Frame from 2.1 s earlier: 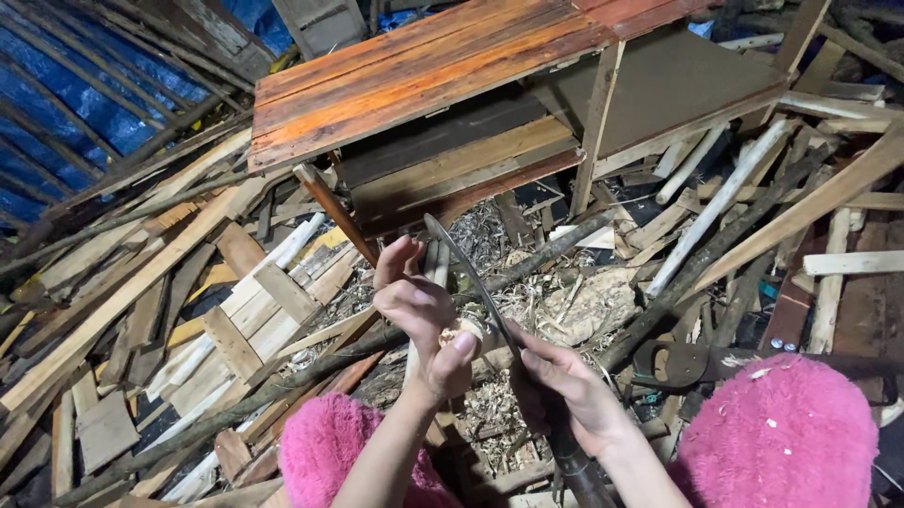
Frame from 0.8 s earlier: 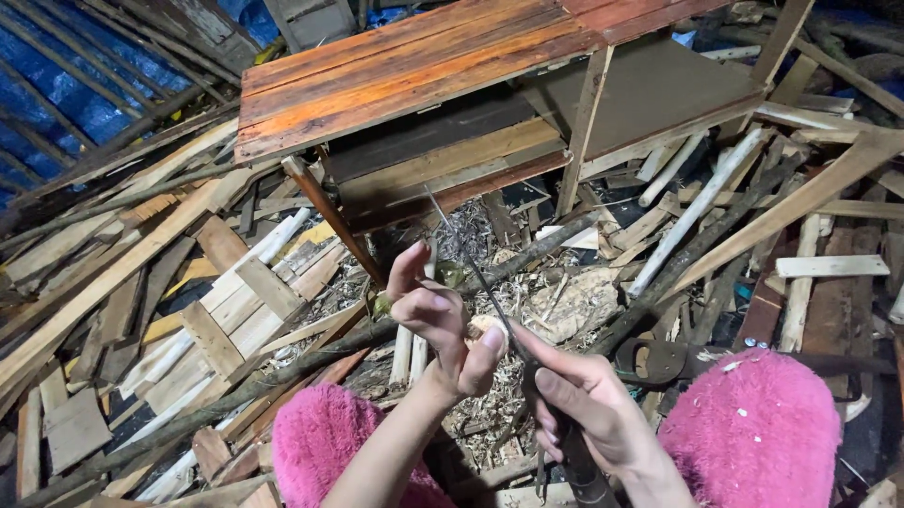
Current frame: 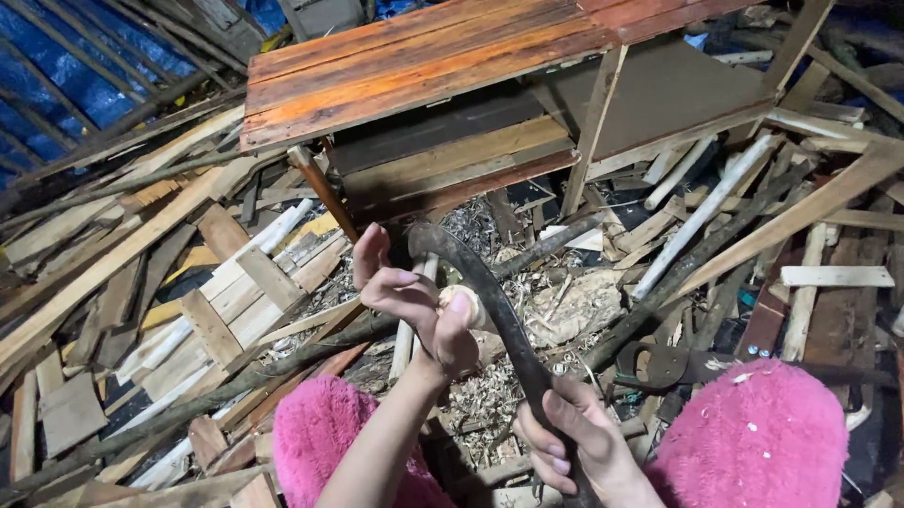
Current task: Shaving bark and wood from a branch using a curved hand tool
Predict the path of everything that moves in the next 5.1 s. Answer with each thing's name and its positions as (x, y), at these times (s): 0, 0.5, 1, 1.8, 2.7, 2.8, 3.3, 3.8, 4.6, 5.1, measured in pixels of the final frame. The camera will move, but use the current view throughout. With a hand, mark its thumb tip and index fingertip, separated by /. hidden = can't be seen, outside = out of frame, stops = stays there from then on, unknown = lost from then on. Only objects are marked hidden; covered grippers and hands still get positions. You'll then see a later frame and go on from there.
curved billhook knife: (525, 364) (517, 368) (515, 365) (508, 375) (511, 381) (505, 379) (507, 385) (509, 382) (513, 378) (520, 360)
pale peeled branch: (475, 312) (464, 310) (463, 304) (441, 295) (447, 305) (444, 305) (442, 303) (448, 301) (453, 302) (453, 289)
left hand: (454, 301)/(412, 275) (439, 299)/(397, 275) (429, 292)/(373, 259) (415, 289)/(377, 288) (402, 284)/(358, 262) (400, 285)/(356, 261) (400, 278)/(356, 256) (405, 276)/(367, 247) (409, 270)/(370, 245) (416, 266)/(378, 247)
right hand: (556, 401)/(546, 390) (549, 414)/(538, 390) (540, 405)/(527, 404) (532, 426)/(529, 446) (523, 396)/(526, 419) (515, 405)/(518, 428) (519, 406)/(524, 424) (523, 410)/(521, 401) (522, 394)/(520, 410) (532, 377)/(519, 372)

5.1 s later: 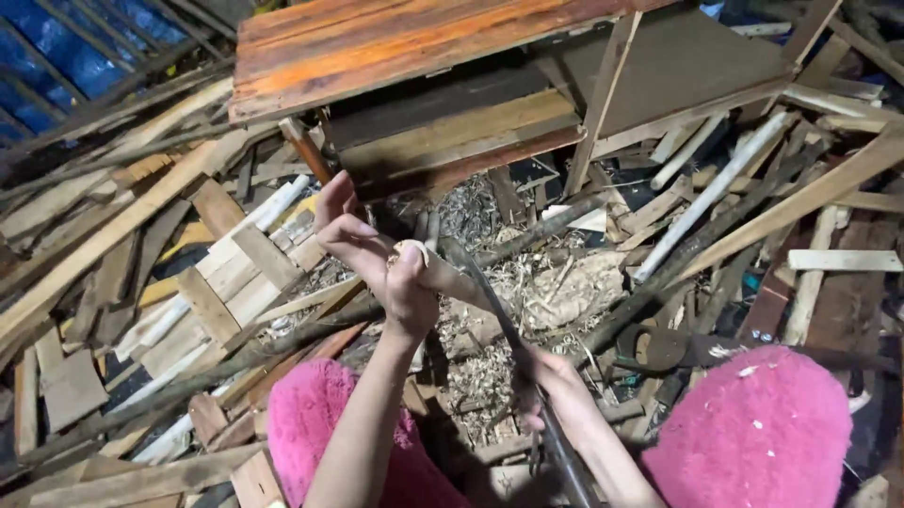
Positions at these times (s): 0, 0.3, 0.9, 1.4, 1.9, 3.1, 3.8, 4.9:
curved billhook knife: (518, 353) (513, 363) (539, 350) (532, 353) (538, 357) (553, 364) (537, 348) (480, 349)
pale peeled branch: (452, 281) (451, 289) (506, 321) (502, 333) (496, 333) (516, 348) (467, 291) (400, 267)
left hand: (413, 256)/(374, 235) (409, 261)/(372, 241) (496, 323)/(466, 295) (483, 338)/(448, 312) (485, 335)/(448, 323) (513, 362)/(475, 334) (416, 257)/(409, 248) (313, 213)/(325, 202)
right hand: (530, 370)/(518, 365) (521, 381)/(512, 377) (551, 359)/(519, 332) (548, 374)/(520, 328) (555, 374)/(518, 338) (583, 408)/(545, 377) (541, 351)/(517, 339) (492, 363)/(467, 363)

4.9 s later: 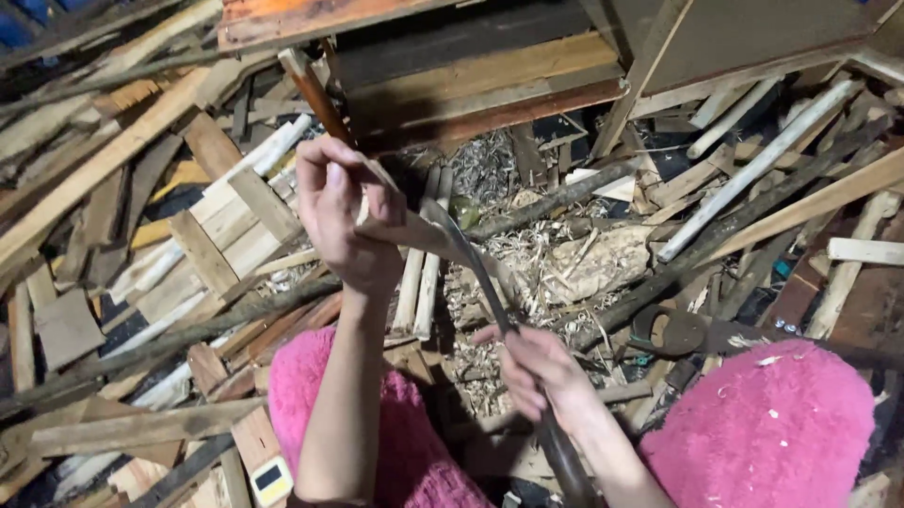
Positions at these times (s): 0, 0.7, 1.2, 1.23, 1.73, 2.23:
curved billhook knife: (506, 327) (528, 338) hidden hidden (768, 303) (698, 315)
pale peeled branch: (429, 238) (406, 236) (437, 217) (441, 219) (432, 226) (441, 208)
left hand: (332, 172)/(346, 159) (292, 171)/(312, 157) (330, 171)/(380, 188) (339, 172)/(388, 190) (331, 180)/(395, 198) (345, 164)/(405, 178)
right hand: (516, 341)/(488, 339) (519, 316)/(512, 320) (834, 374)/(853, 341) (851, 374)/(873, 344) (820, 326)/(851, 312) (903, 269)/(892, 265)

